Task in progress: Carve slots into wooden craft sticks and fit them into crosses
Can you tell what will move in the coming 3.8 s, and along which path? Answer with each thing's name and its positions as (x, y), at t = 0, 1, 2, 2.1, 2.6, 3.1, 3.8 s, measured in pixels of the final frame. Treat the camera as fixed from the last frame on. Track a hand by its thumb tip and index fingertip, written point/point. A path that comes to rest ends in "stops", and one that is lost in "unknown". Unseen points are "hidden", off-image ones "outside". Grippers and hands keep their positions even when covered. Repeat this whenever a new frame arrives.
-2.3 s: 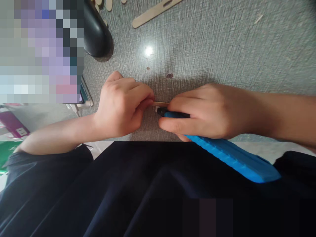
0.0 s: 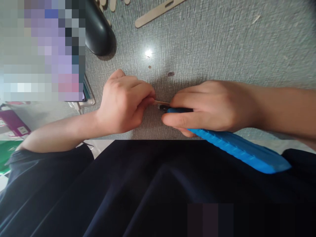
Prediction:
blue utility knife: (223, 140) (299, 29) (200, 72) (196, 87) (210, 102) (207, 105) (213, 116)
wooden craft stick: (161, 103) (130, 49) (159, 48) (161, 47) (171, 56) (170, 55) (172, 61)
left hand: (151, 97)/(148, 102) (137, 65)/(132, 77) (166, 56)/(164, 77) (163, 56)/(164, 77) (168, 70)/(167, 85) (168, 69)/(166, 82) (173, 78)/(168, 90)

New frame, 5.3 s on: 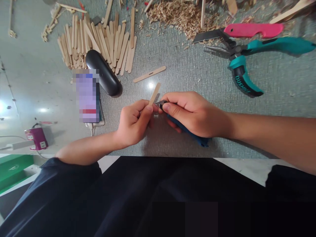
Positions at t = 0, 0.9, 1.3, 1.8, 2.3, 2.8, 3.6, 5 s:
blue utility knife: (184, 127) (185, 129) (192, 138) (188, 133) (186, 128) (185, 128) (185, 131) (182, 125)
wooden craft stick: (153, 99) (155, 103) (158, 106) (156, 106) (154, 102) (157, 105) (157, 103) (159, 105)
left hand: (155, 104)/(157, 116) (155, 110)/(159, 116) (157, 114)/(155, 121) (156, 113)/(157, 121) (155, 109)/(159, 118) (156, 112)/(159, 120) (162, 109)/(159, 120) (162, 111)/(159, 124)
right hand: (156, 107)/(164, 118) (160, 108)/(169, 118) (164, 111)/(175, 122) (159, 112)/(170, 125) (156, 108)/(161, 117) (156, 105)/(163, 116) (153, 112)/(168, 121) (161, 113)/(169, 125)

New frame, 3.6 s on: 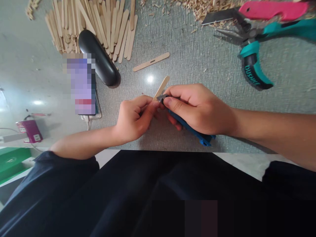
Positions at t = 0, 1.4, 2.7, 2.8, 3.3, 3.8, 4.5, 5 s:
blue utility knife: (187, 124) (184, 118) stops
left hand: (163, 101)/(159, 113) (164, 103)/(160, 117) (169, 103)/(159, 116) (169, 103)/(159, 117) (171, 103)/(160, 116) (170, 103)/(159, 117) (169, 103)/(161, 113) (163, 104)/(162, 110)
right hand: (153, 104)/(169, 114) (162, 105)/(170, 118) (163, 103)/(176, 112) (163, 103)/(176, 113) (163, 101)/(175, 113) (163, 103)/(176, 114) (162, 104)/(171, 116) (164, 101)/(174, 112)

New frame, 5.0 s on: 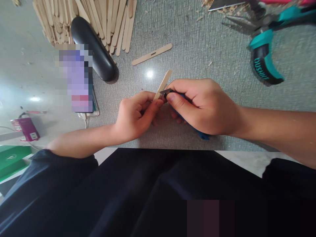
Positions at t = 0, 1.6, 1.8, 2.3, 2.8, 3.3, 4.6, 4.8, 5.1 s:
blue utility knife: (186, 113) (199, 127) (197, 125) (192, 116) (190, 122) (190, 118) (187, 120) stops
left hand: (164, 101)/(163, 108) (166, 102)/(152, 107) unknown
right hand: (165, 98)/(176, 109) (157, 102)/(180, 110) (154, 99)/(176, 114) (151, 94)/(171, 110) (160, 98)/(172, 113) (155, 94)/(172, 109) (163, 99)/(173, 115) (161, 99)/(171, 115) (161, 98)/(173, 113)

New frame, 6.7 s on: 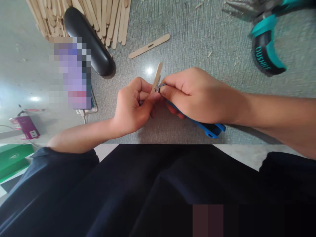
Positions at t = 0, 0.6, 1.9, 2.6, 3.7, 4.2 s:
blue utility knife: (192, 117) (191, 114) (185, 92) (189, 107) (186, 106) (192, 118)
wooden craft stick: (156, 82) (155, 83) (157, 80) (161, 80) (160, 77) (161, 86)
left hand: (174, 91)/(149, 100) (174, 94)/(150, 99) (169, 86)/(154, 91) (169, 88)/(155, 94) (168, 83)/(158, 89) (167, 93)/(156, 98)
right hand: (157, 91)/(174, 104) (145, 93)/(167, 110) (164, 90)/(173, 99) (158, 94)/(170, 106) (160, 91)/(170, 101) (160, 95)/(178, 107)

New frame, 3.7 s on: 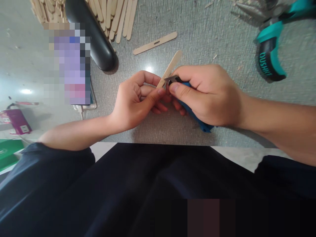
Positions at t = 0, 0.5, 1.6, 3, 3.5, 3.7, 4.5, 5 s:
blue utility knife: (190, 107) (194, 119) (190, 110) (188, 106) (188, 110) (188, 110) (190, 114) (193, 118)
wooden craft stick: (165, 76) (165, 84) (167, 79) (165, 77) (163, 77) (164, 77) (163, 79) (163, 82)
left hand: (174, 82)/(161, 88) (171, 92)/(159, 97) (173, 89)/(161, 93) (169, 89)/(156, 92) (176, 86)/(158, 90) (176, 86)/(158, 90) (179, 91)/(157, 94) (175, 93)/(152, 99)
right hand: (164, 90)/(173, 101) (163, 94)/(182, 107) (166, 91)/(174, 105) (165, 84)/(179, 95) (163, 87)/(175, 103) (163, 87)/(177, 102) (159, 88)/(180, 102) (158, 92)/(178, 105)

